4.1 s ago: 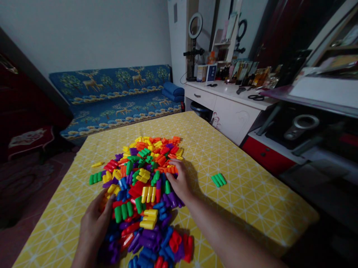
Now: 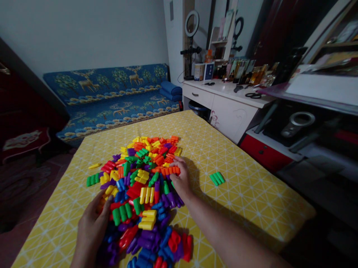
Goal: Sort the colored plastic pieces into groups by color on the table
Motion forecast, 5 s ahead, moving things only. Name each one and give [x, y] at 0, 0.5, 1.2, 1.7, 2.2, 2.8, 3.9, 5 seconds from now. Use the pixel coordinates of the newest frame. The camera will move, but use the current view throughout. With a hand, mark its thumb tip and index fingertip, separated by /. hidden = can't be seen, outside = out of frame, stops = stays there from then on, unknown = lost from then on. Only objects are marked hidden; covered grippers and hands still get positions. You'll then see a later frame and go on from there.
orange plastic piece: [175, 170] [177, 166] [164, 178] [154, 194] [176, 168] [178, 175] stops
orange plastic piece: [165, 171] [169, 165] [152, 180] [138, 196] [140, 196] [151, 191] [167, 171] [166, 171]
purple plastic piece: [167, 179] [170, 174] [155, 191] [139, 206] [140, 205] [144, 201] [136, 204] hidden
left hand: [113, 195]/[107, 191] [113, 195]/[106, 191] [132, 201]/[125, 185] [149, 201]/[137, 183] [141, 202]/[136, 189] [150, 204]/[149, 198] [134, 197]/[125, 184] [140, 204]/[137, 188]
right hand: [173, 176]/[171, 167] [175, 168]/[175, 161] [163, 181]/[169, 180] [151, 200]/[151, 187] [172, 170]/[172, 160] [156, 193]/[157, 185] [164, 179]/[163, 169] [158, 186]/[159, 183]

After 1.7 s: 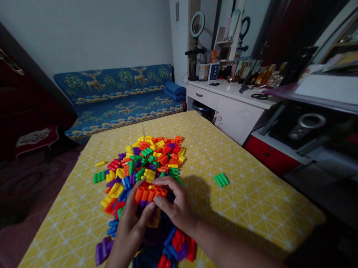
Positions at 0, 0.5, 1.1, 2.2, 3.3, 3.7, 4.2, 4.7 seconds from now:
orange plastic piece: [160, 193] [181, 168] [183, 174] stops
orange plastic piece: [144, 194] [145, 194] [157, 190] [172, 171] stops
red plastic piece: hidden hidden hidden hidden [158, 190] [145, 200] [146, 197] [151, 199]
purple plastic piece: hidden hidden hidden hidden [168, 182] [161, 193] [182, 166] [182, 166]
left hand: [154, 199]/[142, 181] [146, 200]/[141, 188] [155, 203]/[153, 196] [139, 195]/[130, 182] [145, 202]/[142, 187] [149, 202]/[148, 195] [145, 201]/[143, 195] [149, 204]/[147, 192]
right hand: [156, 199]/[156, 186] [177, 170]/[176, 160] [161, 192]/[162, 184] [168, 178]/[167, 169] [163, 185]/[164, 182] [159, 193]/[159, 188] [158, 198]/[156, 182] [151, 209]/[145, 197]

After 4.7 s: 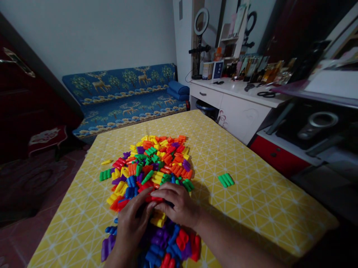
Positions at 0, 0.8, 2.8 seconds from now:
red plastic piece: [155, 198] [169, 186] hidden
purple plastic piece: [186, 165] [187, 163] [200, 182]
left hand: [154, 203]/[152, 192] [103, 191]/[107, 187] [110, 208]/[112, 203]
right hand: [155, 208]/[150, 196] [187, 163]/[185, 159] [194, 182]/[191, 178]

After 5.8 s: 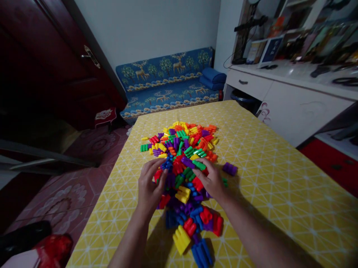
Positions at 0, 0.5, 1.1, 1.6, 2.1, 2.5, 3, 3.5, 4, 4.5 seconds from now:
green plastic piece: [199, 165] [198, 172] [207, 164] [208, 157] [212, 163] [218, 163] hidden hidden hidden hidden
purple plastic piece: [188, 162] [186, 173] [173, 169] [172, 166] [171, 167] [189, 182] [210, 160] [211, 162] [209, 163] hidden
left hand: [166, 171]/[166, 162] [188, 175]/[187, 172] [175, 171]/[174, 169] [171, 170]/[170, 164] [169, 170]/[169, 166] [182, 177]/[183, 172] [148, 167]/[149, 165] [164, 171]/[160, 163] [171, 182]/[169, 167] [169, 175]/[162, 156]
right hand: [195, 168]/[194, 162] [196, 175]/[194, 170] [205, 167]/[203, 163] [209, 159]/[208, 150] [208, 161]/[207, 151] [188, 185]/[183, 173] [207, 159]/[207, 152] [207, 158]/[207, 152] [203, 161]/[204, 152] [182, 197]/[178, 175]

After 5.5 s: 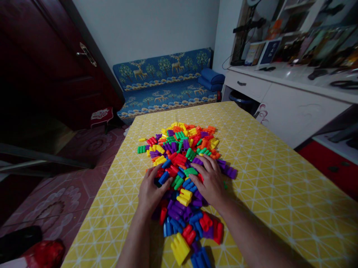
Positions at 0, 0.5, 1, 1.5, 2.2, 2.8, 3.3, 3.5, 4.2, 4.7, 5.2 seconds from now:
red plastic piece: hidden hidden hidden [174, 176] [172, 175] [172, 177] [172, 176] [172, 176] [164, 169] [169, 170] hidden
blue plastic piece: hidden hidden hidden hidden [183, 173] [184, 179] [184, 180] [184, 180] [203, 162] hidden hidden
left hand: [171, 177]/[163, 165] [168, 176]/[155, 158] [166, 182]/[166, 161] [167, 176]/[166, 162] [170, 178]/[172, 172] [170, 178]/[172, 174] [169, 178]/[172, 174] [169, 179]/[172, 174] [162, 173]/[158, 161] [169, 176]/[162, 162] [169, 179]/[168, 162]
right hand: [190, 174]/[190, 164] [180, 191]/[177, 180] [178, 188]/[177, 177] [180, 186]/[181, 180] [187, 181]/[183, 171] [184, 183]/[180, 173] [185, 184]/[181, 177] [185, 184]/[181, 177] [204, 164]/[204, 154] [198, 168]/[197, 160] [191, 176]/[188, 162]

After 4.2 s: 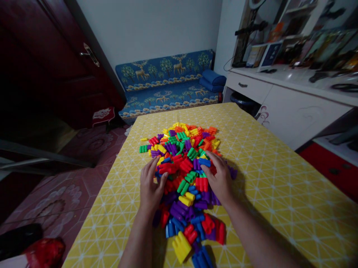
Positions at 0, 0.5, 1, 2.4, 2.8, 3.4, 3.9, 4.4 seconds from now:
pile of colored plastic pieces: [183, 176] [183, 176] [183, 176] [186, 172] [186, 158] [188, 167] [186, 168] [185, 168]
yellow plastic piece: [182, 246] [182, 246] [182, 246] [180, 235] [194, 231] stops
left hand: [164, 172]/[160, 160] [171, 175]/[164, 161] [171, 178]/[169, 162] [182, 230]/[174, 196] [179, 178]/[174, 153] [145, 142]/[143, 139] [167, 137]/[169, 133] [174, 148]/[174, 136]
right hand: [205, 164]/[205, 154] [200, 168]/[198, 160] [192, 176]/[190, 162] [199, 232]/[185, 204] [191, 184]/[182, 164] [214, 130]/[217, 127] unknown

